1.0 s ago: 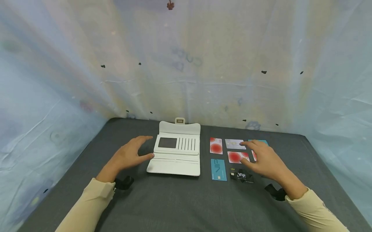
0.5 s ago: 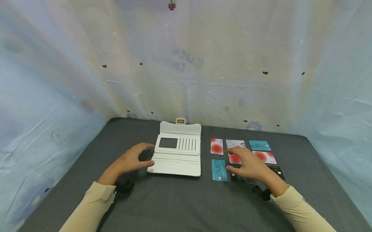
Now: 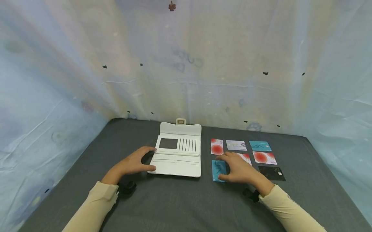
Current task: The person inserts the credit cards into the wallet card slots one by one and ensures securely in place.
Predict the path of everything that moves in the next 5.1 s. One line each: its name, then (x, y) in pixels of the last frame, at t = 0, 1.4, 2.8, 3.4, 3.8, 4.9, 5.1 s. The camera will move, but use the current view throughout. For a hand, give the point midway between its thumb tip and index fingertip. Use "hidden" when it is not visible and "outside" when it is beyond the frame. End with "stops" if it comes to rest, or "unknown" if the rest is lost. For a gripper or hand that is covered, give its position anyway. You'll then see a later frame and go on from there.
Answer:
teal VIP card: (219, 171) (219, 171) (222, 171) (221, 170) (217, 162) (197, 154) (192, 153)
right hand: (214, 169) (212, 171) (216, 162) (219, 160) (220, 154) (203, 150) (197, 151)

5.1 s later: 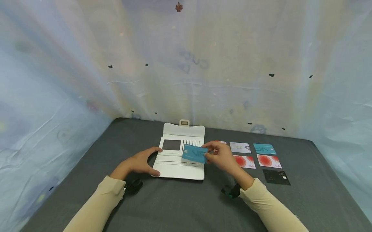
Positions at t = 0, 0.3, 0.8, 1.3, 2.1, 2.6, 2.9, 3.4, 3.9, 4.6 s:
teal VIP card: (195, 154) (190, 151) (183, 150) (175, 153) (175, 149) (175, 150) (174, 150) (172, 151) (170, 154) (169, 155)
right hand: (201, 152) (195, 152) (188, 152) (182, 154) (181, 154) (180, 154) (180, 154) (178, 153) (176, 154) (173, 157)

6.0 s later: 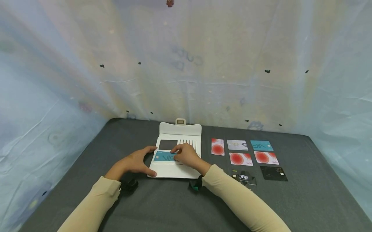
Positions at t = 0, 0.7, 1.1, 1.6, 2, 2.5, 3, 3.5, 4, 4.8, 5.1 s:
right hand: (169, 157) (169, 158) (170, 158) (169, 158) (170, 159) (169, 160) (169, 160) (169, 160) (175, 160) (190, 159) (196, 160)

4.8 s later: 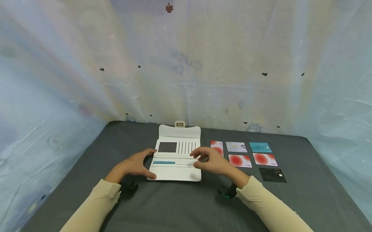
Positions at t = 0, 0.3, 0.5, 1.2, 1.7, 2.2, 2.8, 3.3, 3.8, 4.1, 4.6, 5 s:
right hand: (190, 161) (196, 162) (200, 162) (219, 165) (233, 171) (240, 176) (244, 180) stops

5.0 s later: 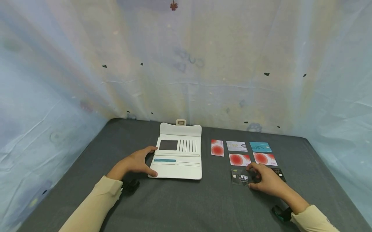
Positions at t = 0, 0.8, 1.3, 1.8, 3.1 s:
black VIP card: (244, 177) (242, 176) (239, 171) (229, 166) hidden
right hand: (246, 179) (248, 171) (245, 166) (236, 163) unknown

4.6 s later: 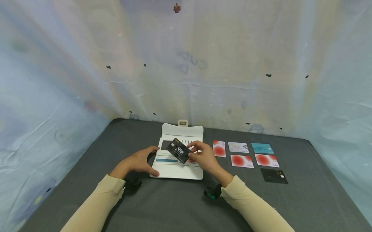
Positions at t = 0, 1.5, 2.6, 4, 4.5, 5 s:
black VIP card: (180, 151) (171, 153) (168, 155) (167, 158) stops
right hand: (185, 152) (177, 155) (174, 155) (171, 157) stops

